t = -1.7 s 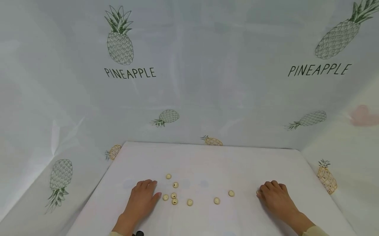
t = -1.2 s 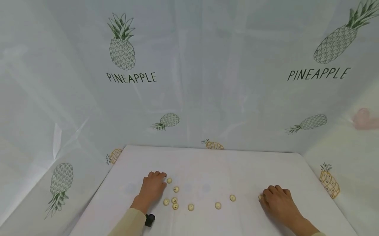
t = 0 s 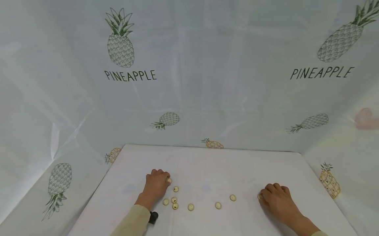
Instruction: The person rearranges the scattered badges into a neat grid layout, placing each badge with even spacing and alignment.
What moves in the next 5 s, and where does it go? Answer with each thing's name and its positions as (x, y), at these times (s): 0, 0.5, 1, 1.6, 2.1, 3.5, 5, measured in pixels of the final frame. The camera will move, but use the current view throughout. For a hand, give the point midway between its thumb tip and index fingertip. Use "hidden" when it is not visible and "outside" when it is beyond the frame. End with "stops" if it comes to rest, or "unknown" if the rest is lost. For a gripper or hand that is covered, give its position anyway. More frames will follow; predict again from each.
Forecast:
round cream wooden bead: (169, 180) (170, 180) (170, 181) (171, 180) (184, 175) (191, 177) (191, 178)
left hand: (170, 183) (169, 184) (170, 185) (169, 182) (184, 178) (190, 179) (191, 179)

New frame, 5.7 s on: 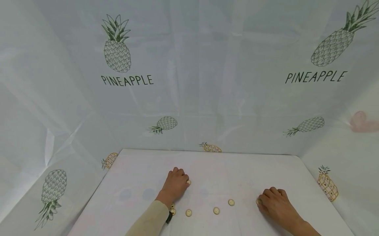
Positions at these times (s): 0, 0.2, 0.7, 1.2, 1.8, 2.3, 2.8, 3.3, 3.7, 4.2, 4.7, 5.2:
round cream wooden bead: (174, 194) (174, 194) (174, 194) (174, 194) (174, 194) (175, 195) (175, 195) (175, 194) (176, 195) (178, 191) (189, 187) (199, 183)
left hand: (189, 186) (189, 185) (175, 182) (174, 195) (174, 197) (175, 198) (175, 198) (175, 198) (176, 198) (178, 193) (188, 189) (199, 186)

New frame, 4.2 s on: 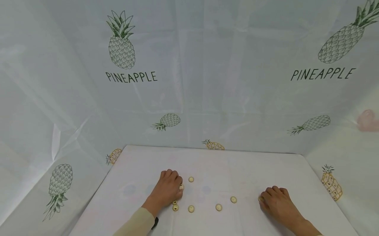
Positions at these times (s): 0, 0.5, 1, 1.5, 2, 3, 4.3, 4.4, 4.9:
round cream wooden bead: (181, 187) (191, 184) (202, 180) stops
left hand: (180, 190) (191, 186) (201, 183) (204, 183) (204, 183) (204, 181) (172, 191) (171, 194) (167, 206)

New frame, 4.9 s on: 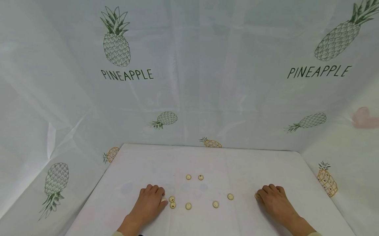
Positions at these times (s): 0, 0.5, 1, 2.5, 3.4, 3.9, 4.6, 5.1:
round cream wooden bead: (163, 199) (163, 199) (163, 201) (163, 202) (168, 193) (179, 186) (207, 176) (215, 178)
left hand: (165, 204) (163, 206) (164, 206) (163, 207) (167, 197) (179, 190) (207, 179) (214, 181)

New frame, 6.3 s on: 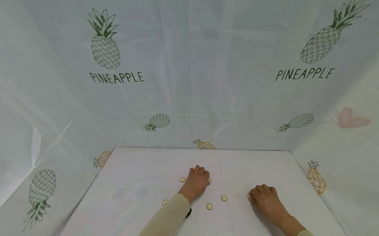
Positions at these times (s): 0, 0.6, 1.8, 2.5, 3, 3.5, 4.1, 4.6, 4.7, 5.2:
left hand: (209, 183) (200, 176) (152, 194) (162, 204) (165, 205) stops

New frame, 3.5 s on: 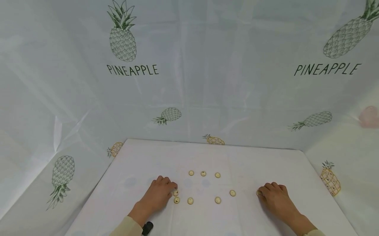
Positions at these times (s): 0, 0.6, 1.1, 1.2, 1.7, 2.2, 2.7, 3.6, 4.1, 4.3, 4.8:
round cream wooden bead: (176, 193) (175, 192) (174, 192) (174, 192) (175, 192) (176, 190) (178, 186) (189, 184) stops
left hand: (174, 195) (174, 195) (174, 196) (174, 196) (175, 197) (173, 192) (176, 189) (188, 187) stops

